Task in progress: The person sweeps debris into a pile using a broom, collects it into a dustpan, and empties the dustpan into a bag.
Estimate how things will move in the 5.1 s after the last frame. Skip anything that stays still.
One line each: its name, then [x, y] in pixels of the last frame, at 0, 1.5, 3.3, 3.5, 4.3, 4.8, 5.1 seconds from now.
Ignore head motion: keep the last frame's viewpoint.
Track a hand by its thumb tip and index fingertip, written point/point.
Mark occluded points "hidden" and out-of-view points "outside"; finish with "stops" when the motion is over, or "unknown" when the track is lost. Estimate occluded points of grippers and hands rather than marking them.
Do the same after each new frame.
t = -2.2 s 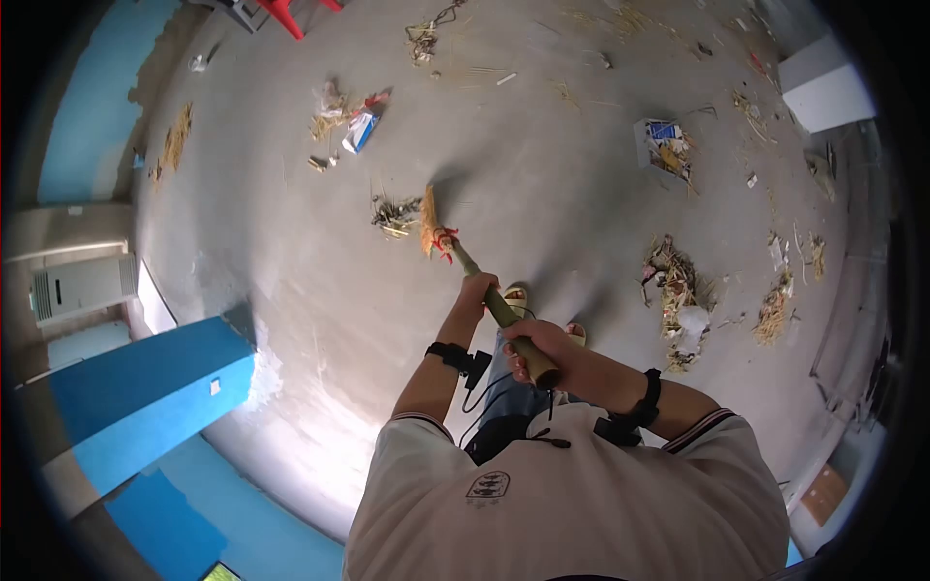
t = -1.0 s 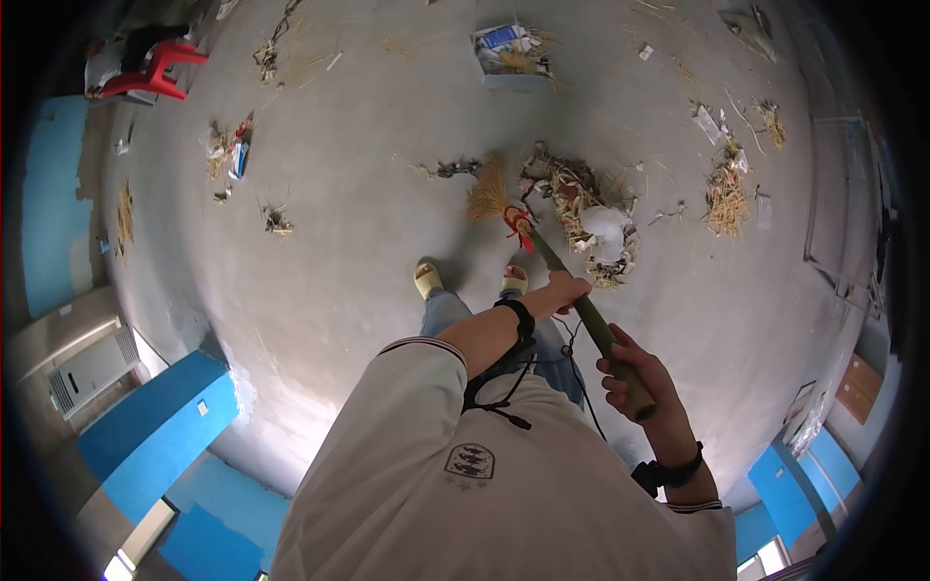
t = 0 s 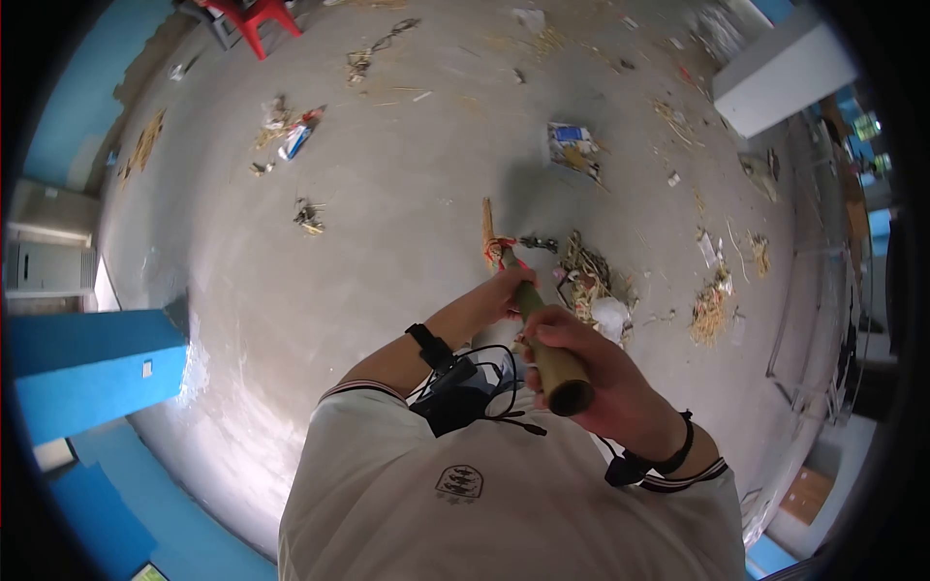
straw broom with bamboo handle: [513, 270] [643, 289] [553, 232] [601, 275] [571, 233] [322, 172] [262, 189]
left hand: [535, 278]/[534, 285] [654, 308]/[650, 315] [584, 278]/[558, 267] [619, 327]/[602, 325] [589, 262]/[579, 273] [362, 196]/[347, 197] [290, 202]/[283, 207]
right hand: [554, 335]/[530, 322] [704, 337]/[692, 322] [623, 299]/[620, 292] [661, 354]/[658, 342] [650, 315]/[638, 297] [364, 195]/[367, 184] [277, 191]/[280, 191]

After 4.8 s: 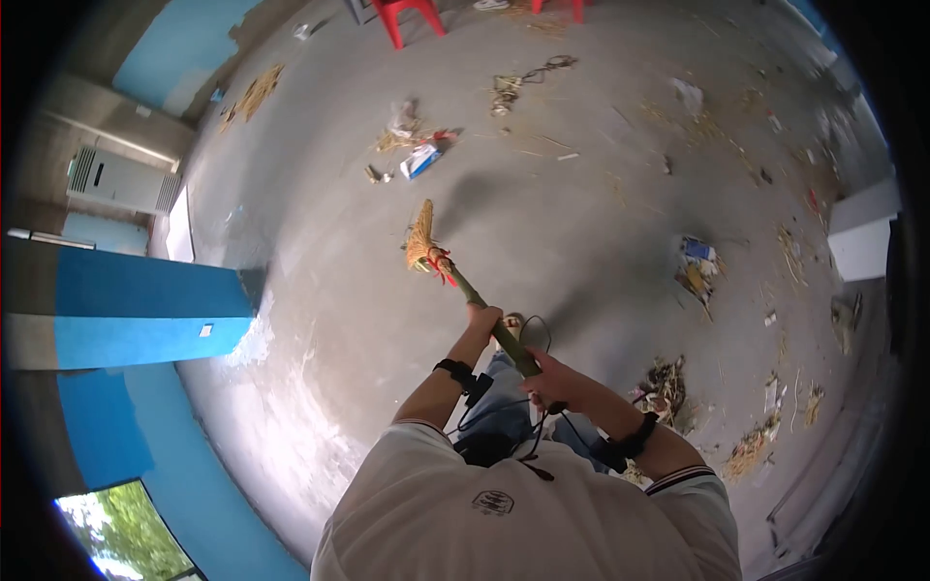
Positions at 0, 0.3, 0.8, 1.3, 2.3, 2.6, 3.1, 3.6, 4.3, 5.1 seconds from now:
straw broom with bamboo handle: [468, 290] [388, 264] [455, 271] [597, 358] [702, 472] [683, 422] [494, 299] [407, 216] [426, 192] [641, 320]
left hand: [500, 315]/[481, 304] [415, 279]/[405, 277] [496, 294]/[467, 294] [619, 389]/[587, 371] [692, 503]/[679, 472] [690, 451]/[678, 436] [545, 325]/[519, 314] [443, 237]/[430, 239] [464, 215]/[447, 220] [662, 366]/[639, 349]
right hand: [520, 387]/[522, 354] [415, 308]/[416, 298] [502, 334]/[505, 313] [640, 460]/[643, 431] [696, 567]/[702, 546] [706, 533]/[705, 503] [584, 387]/[578, 384] [461, 246]/[463, 248] [464, 200]/[489, 207] [703, 414]/[701, 393]

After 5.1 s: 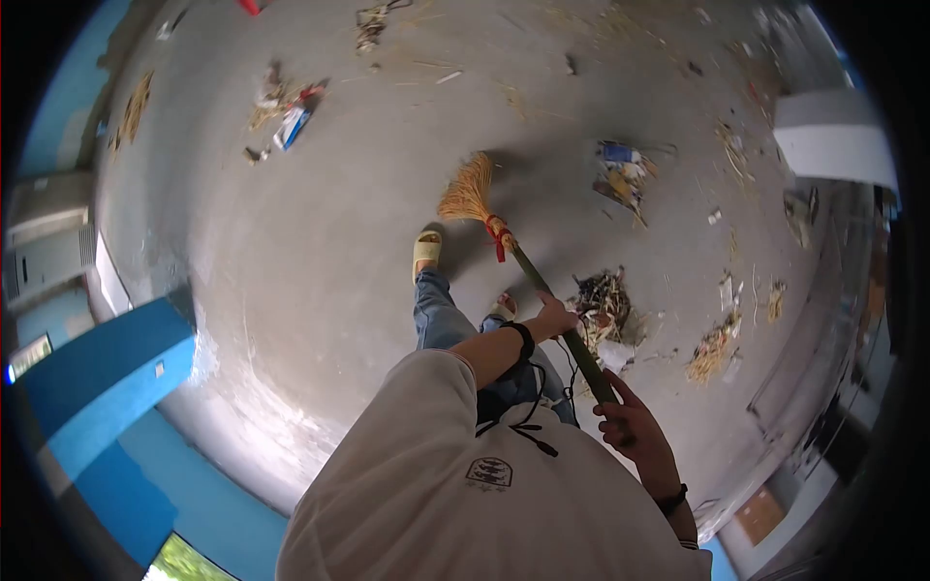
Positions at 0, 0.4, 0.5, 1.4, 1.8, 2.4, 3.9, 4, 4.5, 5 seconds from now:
straw broom with bamboo handle: [533, 277] [629, 380] [636, 395] [444, 273] [499, 307] [632, 419] [669, 420] [666, 434] [654, 435] [550, 395]
left hand: [575, 316]/[548, 296] [622, 406]/[602, 374] [624, 422]/[606, 387] [464, 279]/[458, 272] [519, 324]/[510, 314] [607, 427]/[601, 400] [635, 442]/[632, 407] [632, 450]/[629, 416] [624, 434]/[614, 401] [553, 388]/[543, 368]
right hand: [606, 410]/[608, 373] [642, 492]/[647, 465] [641, 505]/[648, 478] [486, 379]/[479, 340] [538, 433]/[537, 397] [619, 520]/[625, 495] [657, 516]/[660, 507] [648, 527]/[651, 521] [643, 534]/[642, 523] [579, 503]/[572, 488]

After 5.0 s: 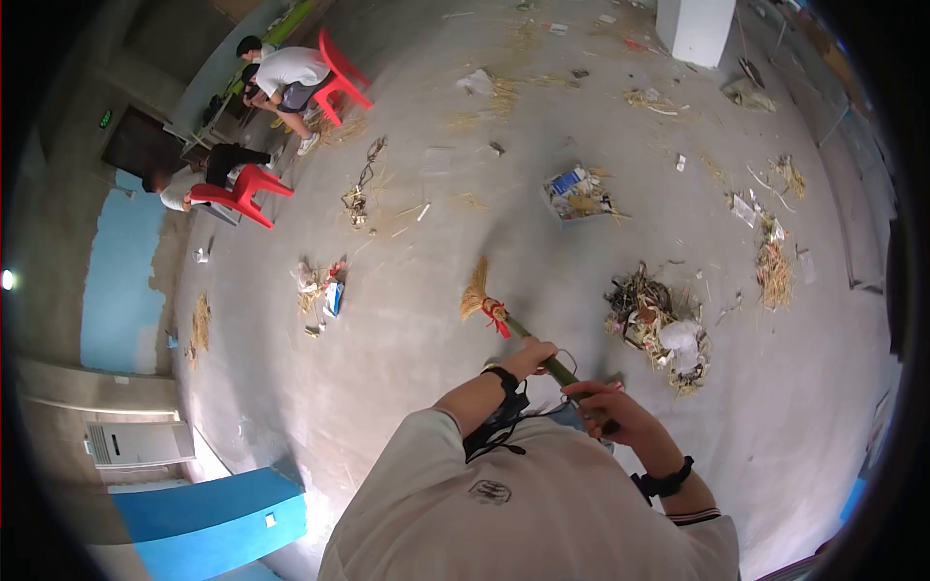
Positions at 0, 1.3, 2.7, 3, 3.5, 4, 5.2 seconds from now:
straw broom with bamboo handle: [523, 336] [321, 238] [546, 314] [519, 292] [380, 219] [430, 242] [672, 368]
left hand: [557, 351]/[547, 344] [352, 256]/[350, 258] [568, 371]/[552, 345] [542, 346]/[530, 326] [410, 246]/[407, 245] [461, 272]/[460, 275] [659, 394]/[653, 394]
right hand: [585, 402]/[568, 390] [306, 246]/[305, 244] [504, 376]/[519, 368] [470, 358]/[479, 351] [366, 235]/[369, 230] [425, 269]/[428, 262] [694, 457]/[688, 438]

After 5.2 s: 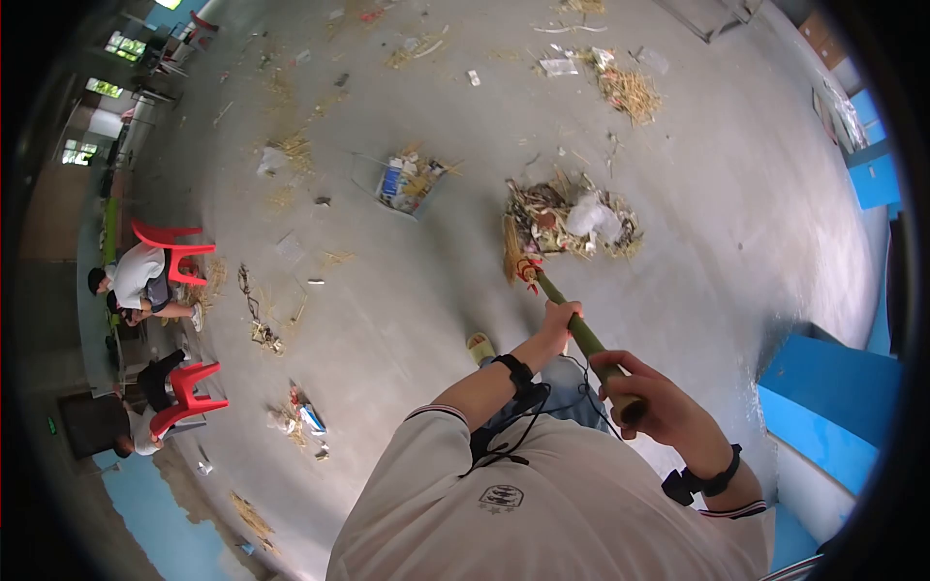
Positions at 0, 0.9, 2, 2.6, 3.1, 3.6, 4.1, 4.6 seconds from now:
straw broom with bamboo handle: [554, 295] [419, 233] [458, 131] [441, 126] [432, 150] [450, 139] [425, 151] [420, 136]
left hand: [578, 310]/[573, 314] [428, 231]/[434, 228] [348, 167]/[341, 170] [357, 153]/[353, 161] [356, 153]/[356, 157] [355, 153]/[355, 159] [360, 156]/[368, 158] [358, 156]/[363, 161]
right hand: [616, 388]/[599, 369] [405, 181]/[389, 201] [456, 152]/[463, 153] [440, 148]/[450, 131] [448, 168]/[449, 148] [442, 170]/[458, 155] [410, 177]/[431, 171] [403, 160]/[424, 157]

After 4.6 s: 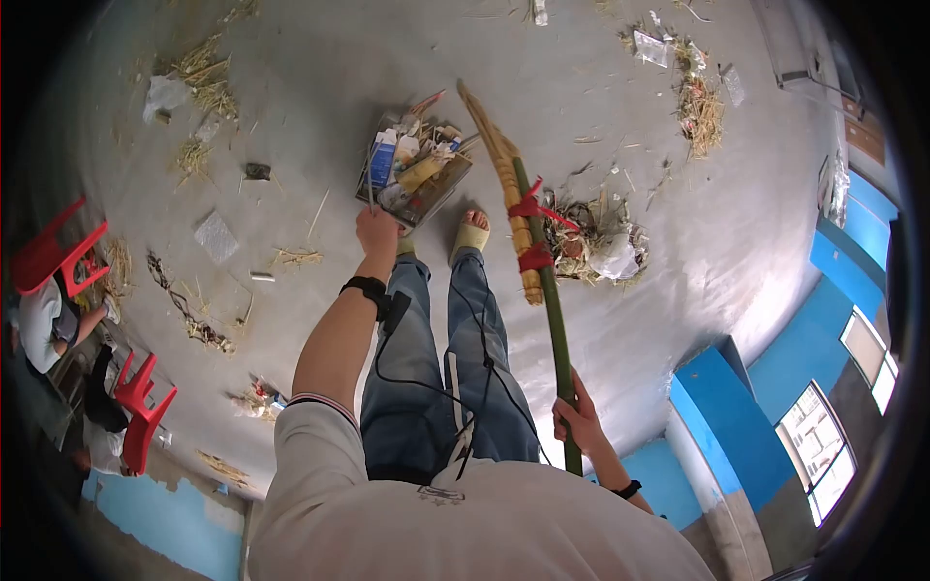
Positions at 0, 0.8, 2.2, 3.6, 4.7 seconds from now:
straw broom with bamboo handle: [543, 269] [519, 262] [640, 343] [770, 64] hidden
metal dustpan filled with litter: [413, 167] [405, 157] [406, 164] outside hidden
left hand: [376, 207]/[384, 212] [372, 185]/[371, 187] [346, 208]/[347, 218] unknown
right hand: [557, 405]/[569, 368] [537, 382]/[545, 346] [622, 435]/[628, 423] [780, 138]/[770, 136] unknown

